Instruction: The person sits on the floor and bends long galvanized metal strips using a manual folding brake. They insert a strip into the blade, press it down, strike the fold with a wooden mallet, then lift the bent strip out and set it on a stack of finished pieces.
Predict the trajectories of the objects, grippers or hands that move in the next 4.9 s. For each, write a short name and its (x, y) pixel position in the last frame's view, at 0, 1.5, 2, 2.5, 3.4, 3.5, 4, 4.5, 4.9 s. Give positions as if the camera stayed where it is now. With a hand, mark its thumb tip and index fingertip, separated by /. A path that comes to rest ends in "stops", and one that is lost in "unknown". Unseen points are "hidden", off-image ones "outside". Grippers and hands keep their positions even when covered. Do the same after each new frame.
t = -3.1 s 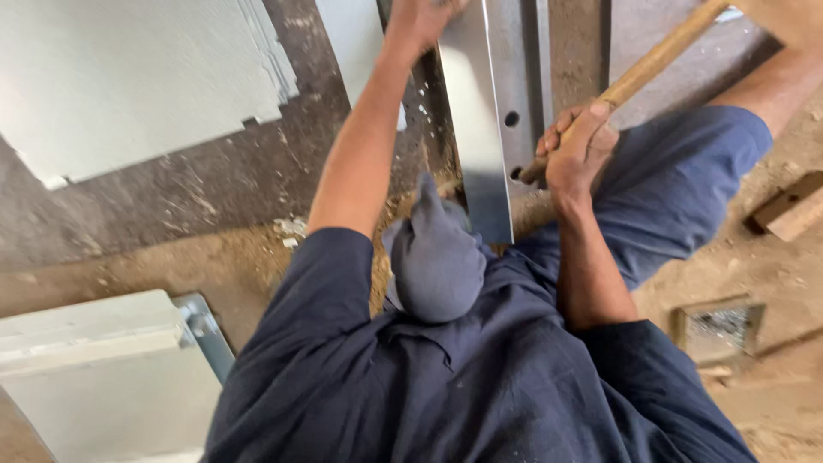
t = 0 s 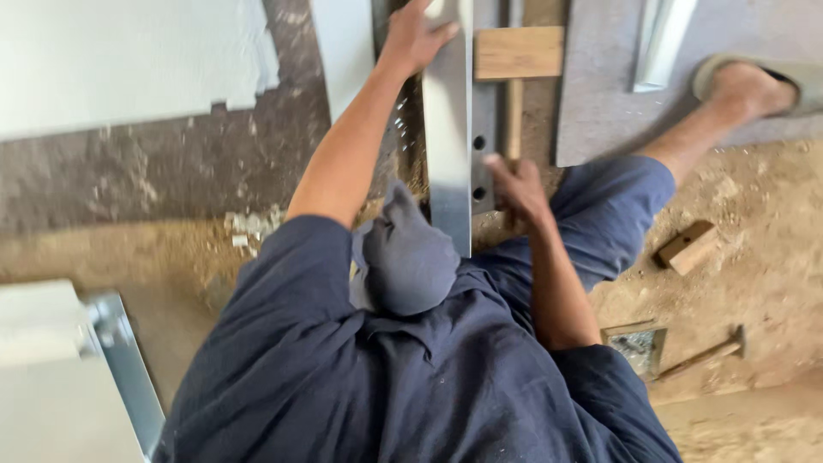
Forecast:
wooden mallet: (516, 84) (501, 144) (569, 209) (504, 139) (539, 165) (516, 149) (545, 156) (564, 175) (507, 137)
right hand: (490, 155)/(499, 184) (492, 202)/(494, 212) (510, 228)/(506, 222) (504, 196)/(502, 203) (504, 204)/(496, 215) (512, 201)/(502, 215) (522, 191)/(508, 203) (516, 197)/(502, 216) (511, 200)/(497, 217)

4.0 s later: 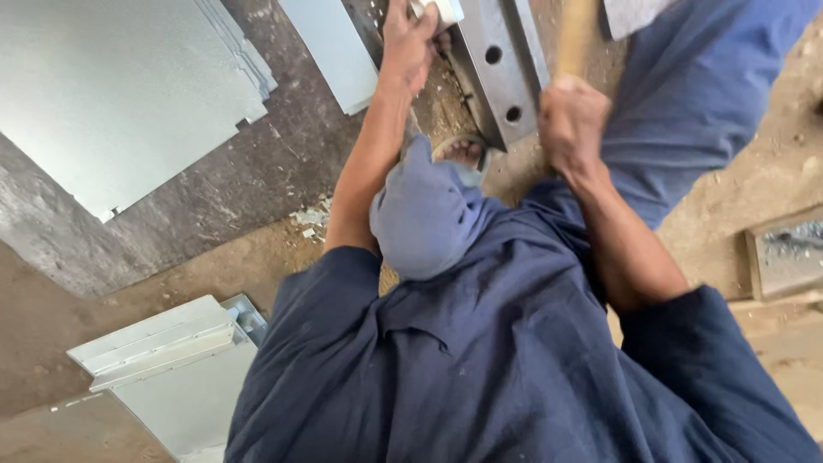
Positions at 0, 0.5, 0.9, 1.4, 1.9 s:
wooden mallet: (577, 26) (612, 40) (522, 24) outside outside
long galvanized metal strip: (445, 10) (443, 10) (441, 9) outside outside
right hand: (558, 86)/(548, 106) (554, 96)/(544, 124) (550, 101)/(541, 127) (530, 59)/(537, 90) (486, 69)/(497, 74)

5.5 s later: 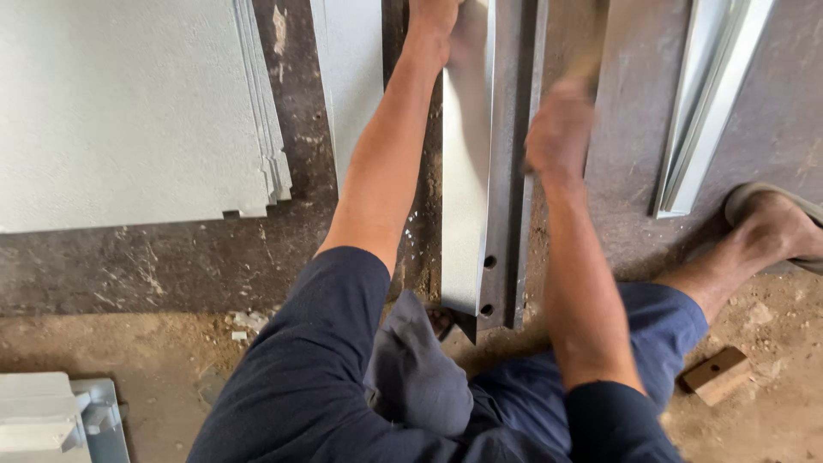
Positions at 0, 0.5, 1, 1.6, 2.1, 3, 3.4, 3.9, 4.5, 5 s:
wooden mallet: (586, 62) (536, 222) outside outside outside outside outside (584, 311) outside outside
long galvanized metal strip: (468, 109) (451, 201) (422, 236) (421, 298) (440, 264) (459, 217) (456, 217) (460, 186) (458, 217) (456, 223)
right hand: (578, 79)/(547, 111) (469, 293)/(493, 286) (497, 330)/(513, 336) (515, 343)/(533, 353) (499, 323)/(505, 329) (471, 278)/(477, 262) (470, 275)/(474, 261) (554, 254)/(543, 264) (566, 336)/(543, 317) (526, 302)/(518, 307)

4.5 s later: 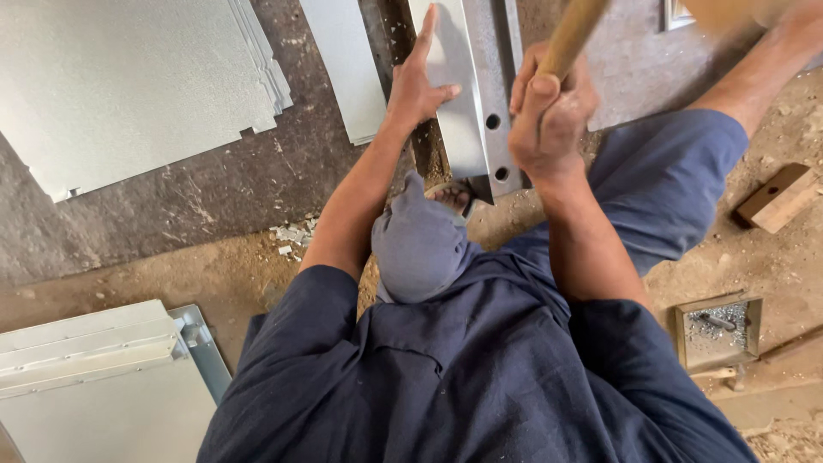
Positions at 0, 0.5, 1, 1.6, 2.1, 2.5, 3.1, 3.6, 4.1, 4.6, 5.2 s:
wooden mallet: (585, 15) (508, 38) (566, 103) (555, 148) (568, 120) (608, 76) outside (555, 27) (551, 98) (668, 91) (591, 88)
long galvanized metal strip: (449, 58) (450, 69) (453, 90) (455, 115) (452, 95) (450, 84) (445, 51) (445, 67) (447, 88) (444, 66) (448, 71)
left hand: (461, 93)/(429, 9) (458, 94)/(428, 16) (453, 88)/(429, 34) (454, 94)/(439, 87) (452, 87)/(435, 51) (454, 91)/(426, 20) (456, 90)/(435, 5) (450, 91)/(427, 15) (448, 92)/(420, 24) (458, 85)/(424, 20) (459, 71)/(430, 21)
right hand: (541, 71)/(525, 80) (515, 88)/(513, 107) (535, 134)/(526, 153) (532, 193)/(527, 204) (539, 200)/(530, 222) (542, 133)/(522, 162) (538, 44)/(521, 73) (517, 94)/(514, 123) (511, 151)/(519, 178) (573, 112)/(549, 135) (531, 135)/(520, 160)

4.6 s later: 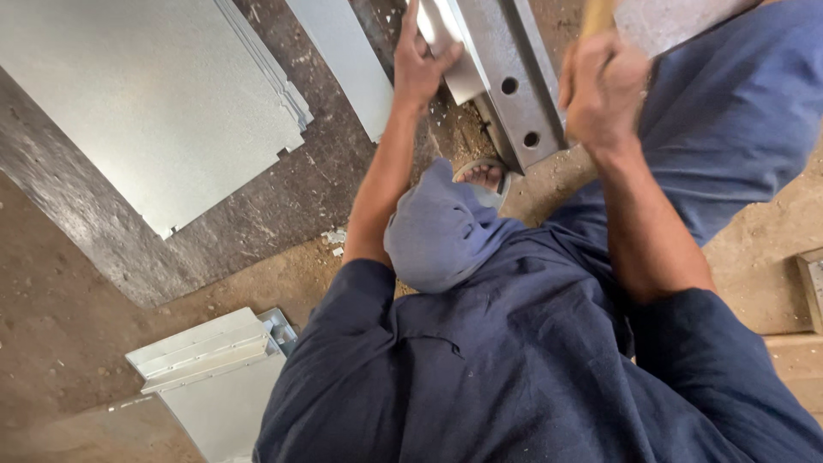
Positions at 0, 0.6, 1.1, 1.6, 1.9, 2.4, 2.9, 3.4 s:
wooden mallet: (598, 13) (540, 39) (536, 67) (532, 85) (537, 47) (567, 17) outside (526, 62)
long galvanized metal strip: (447, 36) (453, 39) (463, 67) (460, 54) (458, 46) (455, 35) (443, 8) (441, 23)
left hand: (466, 51)/outside (463, 36)/outside (460, 37)/(447, 25) unknown
right hand: (591, 47)/(570, 81) (556, 85)/(550, 115) (561, 124)/(559, 160) (562, 157)/(560, 194) (562, 126)/(558, 161) (560, 63)/(549, 97) (540, 32)/(534, 68) (555, 143)/(567, 156)

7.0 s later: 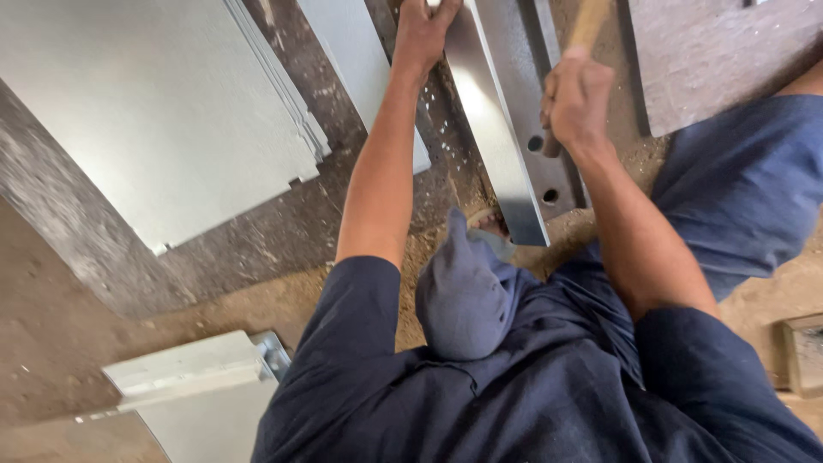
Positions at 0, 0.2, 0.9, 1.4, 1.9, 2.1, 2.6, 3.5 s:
wooden mallet: (590, 19) outside (537, 32) (562, 78) (660, 119) stops
long galvanized metal strip: hidden (483, 92) (489, 104) (475, 86) (480, 96) (505, 108) outside outside
right hand: (573, 50)/(558, 95) (564, 25)/(547, 70) (550, 66)/(545, 113) (569, 159)/(565, 188) (558, 245)/(584, 210) (534, 265)/(554, 218) (775, 44)/outside (619, 178)/(625, 165)

